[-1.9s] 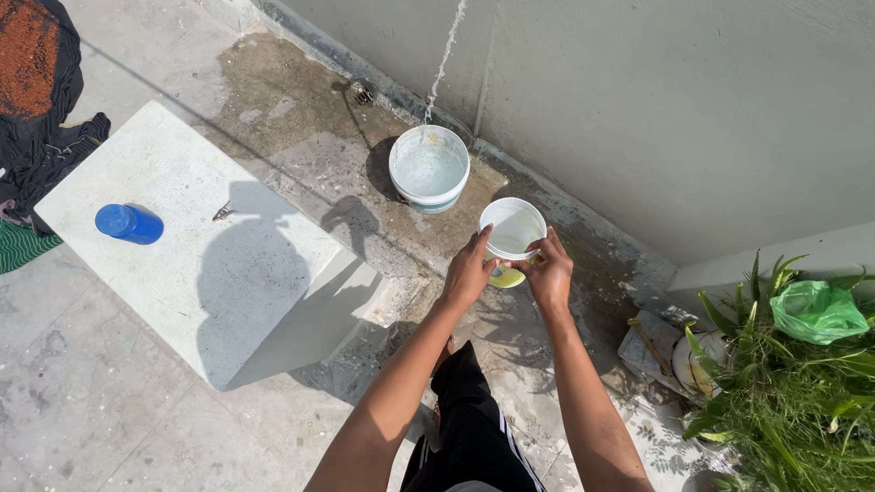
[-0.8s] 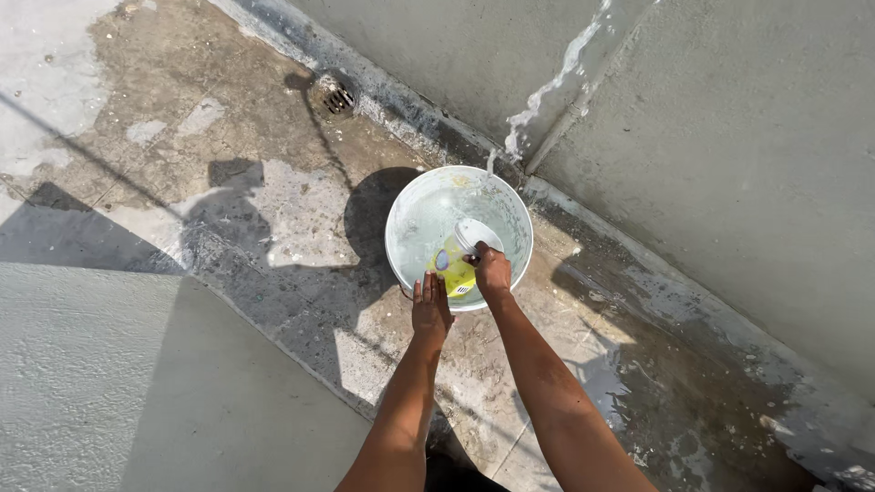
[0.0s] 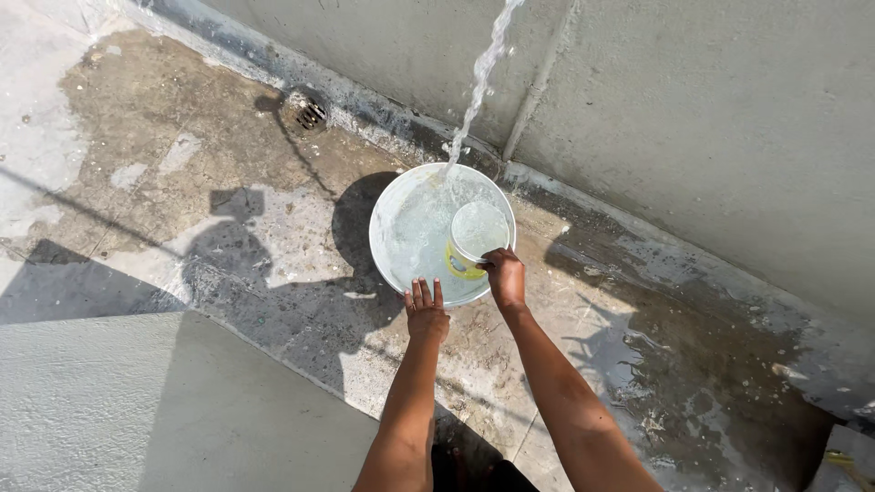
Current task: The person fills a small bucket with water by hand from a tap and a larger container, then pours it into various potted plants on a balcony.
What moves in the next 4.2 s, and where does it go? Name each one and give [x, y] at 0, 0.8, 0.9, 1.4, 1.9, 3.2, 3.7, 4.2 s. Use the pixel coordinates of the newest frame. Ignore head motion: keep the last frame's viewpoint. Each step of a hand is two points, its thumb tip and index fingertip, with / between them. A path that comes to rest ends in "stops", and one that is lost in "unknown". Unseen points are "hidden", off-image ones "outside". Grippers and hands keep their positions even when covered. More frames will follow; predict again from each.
small white bucket with yellow label: [477, 239] outside outside outside outside [805, 411] [805, 395] [808, 387]
left hand: [446, 310]/[434, 276] outside/[596, 477] outside outside outside [743, 385]/[792, 346] [712, 350]/[719, 313] [709, 339]/[715, 318]
right hand: [483, 265]/[482, 260] outside outside outside outside [801, 447]/[810, 441] [810, 423]/[813, 413] [816, 407]/[814, 392]

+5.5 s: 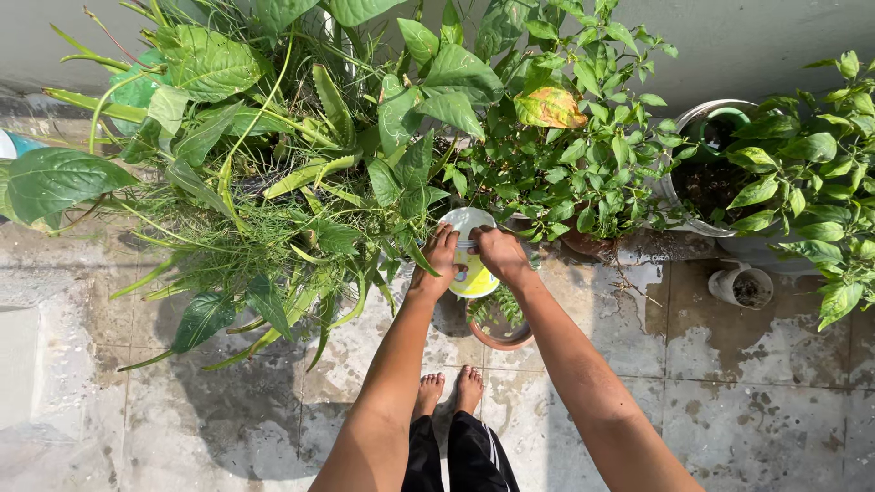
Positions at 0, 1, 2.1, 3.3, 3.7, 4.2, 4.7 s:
small white bucket with yellow label: [470, 254] [473, 250] [483, 228] [528, 234] [498, 274] [392, 281] [326, 251]
left hand: [460, 268]/[455, 232] [462, 260]/[447, 214] [465, 244]/[457, 199] [514, 292]/[491, 248] [494, 313]/[468, 266] [406, 308]/[381, 291] [343, 277]/[321, 265]
right hand: [477, 245]/[472, 236] [465, 235]/[469, 219] [477, 199]/[484, 189] [540, 262]/[546, 253] [512, 304]/[513, 295] [416, 303]/[410, 296] [354, 266]/[343, 259]

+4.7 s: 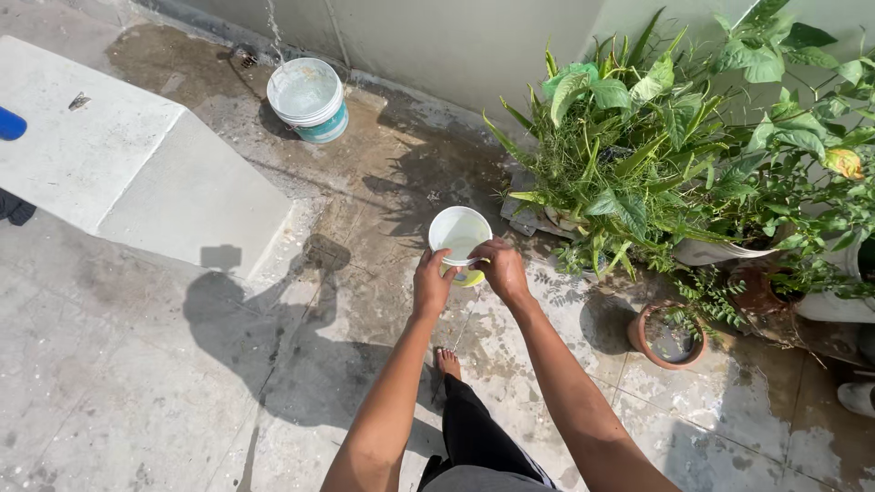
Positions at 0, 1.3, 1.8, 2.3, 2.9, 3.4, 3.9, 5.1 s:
small white bucket with yellow label: [461, 243] [458, 164] [474, 125] [484, 125] [489, 131] [480, 142] [475, 143] [462, 147]
white plastic tap knob: hidden outside outside outside [500, 18] [491, 27] [489, 35] [478, 45]
left hand: [458, 269]/[448, 250] [453, 195]/[435, 162] [471, 151]/[463, 125] [493, 74]/[496, 19] [521, 76]/[494, 47] [520, 61]/[484, 55] [508, 62]/[486, 72] [470, 70]/[490, 48]
right hand: [475, 266]/[471, 256] [465, 179]/[468, 168] [482, 139]/[482, 133] [485, 129]/[486, 117] [489, 139]/[491, 129] [486, 154]/[487, 143] [484, 155]/[485, 141] [474, 167]/[473, 159]

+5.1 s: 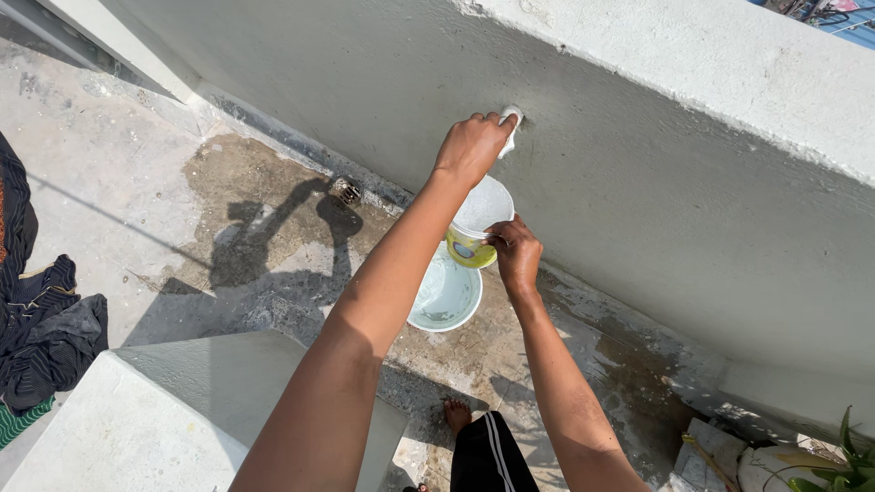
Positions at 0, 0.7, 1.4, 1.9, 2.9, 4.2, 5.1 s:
small white bucket with yellow label: [479, 219] [484, 224] [541, 307] [509, 420] outside [692, 351] [761, 306]
white plastic tap knob: [503, 128] [498, 130] [508, 69] [508, 69] hidden hidden hidden
left hand: [493, 141]/[517, 120] [492, 147]/[506, 120] [510, 323]/[515, 314] [471, 406]/[484, 415] outside [667, 372]/[679, 361] [646, 257]/[647, 233]
right hand: [490, 240]/[490, 233] [494, 248]/[493, 243] [531, 336]/[539, 333] [476, 446]/[487, 449] outside [693, 384]/[709, 377] [759, 305]/[775, 296]

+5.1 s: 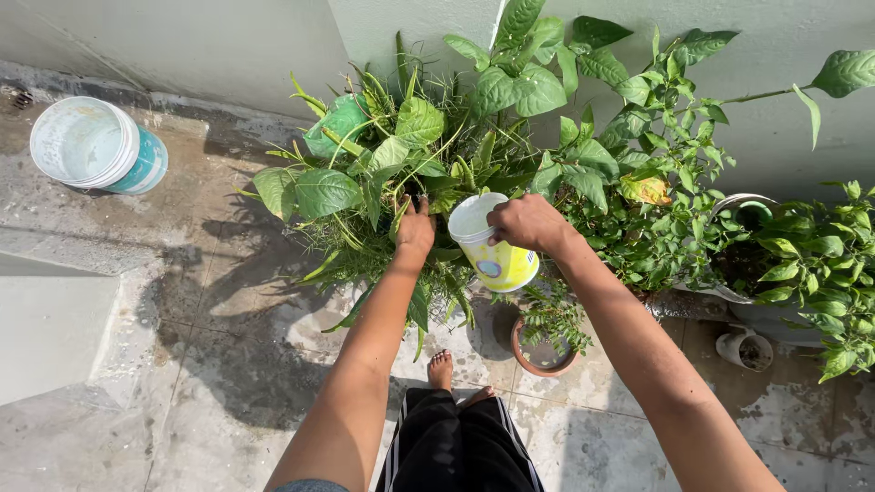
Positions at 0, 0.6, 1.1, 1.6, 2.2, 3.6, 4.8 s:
small white bucket with yellow label: [492, 242] [470, 216] [429, 245] [435, 260] [440, 228] [424, 177] [451, 162]
left hand: [430, 220]/[423, 196] [404, 224]/[410, 216] [395, 267]/[391, 242] [408, 275]/[409, 255] [419, 252]/[415, 228] [364, 198]/[366, 169] [398, 203]/[399, 179]
right hand: [489, 242]/[500, 227] [491, 225]/[489, 215] [442, 267]/[446, 256] [436, 267]/[443, 258] [433, 219]/[437, 209] [395, 163]/[384, 155] [419, 153]/[408, 146]

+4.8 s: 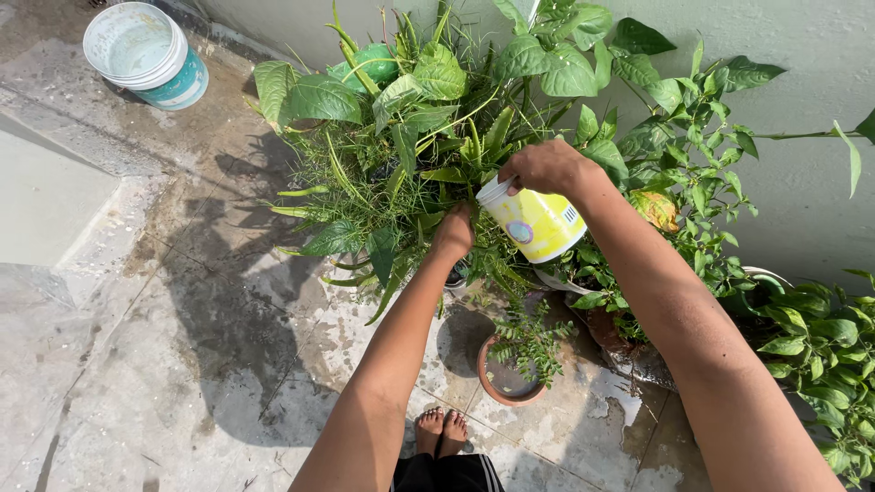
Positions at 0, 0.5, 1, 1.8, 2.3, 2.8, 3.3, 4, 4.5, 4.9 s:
small white bucket with yellow label: [532, 216] [535, 200] [544, 194] [446, 243] [408, 233] [373, 231] [354, 209] [345, 206] [355, 209] [364, 208]
left hand: [459, 227]/[472, 207] [463, 228]/[464, 204] [455, 232]/[453, 210] [419, 268]/[412, 243] [388, 260]/[358, 212] [372, 253]/[350, 209] [354, 243]/[348, 230] [343, 223]/[338, 214] [354, 251]/[337, 215] [351, 243]/[334, 214]
right hand: [508, 193]/[501, 182] [508, 167]/[497, 162] [557, 192]/[551, 184] [465, 271]/[463, 261] [425, 253]/[423, 243] [391, 251]/[391, 241] [371, 239]/[367, 231] [345, 232]/[353, 203] [368, 212]/[377, 221] [380, 210]/[381, 215]

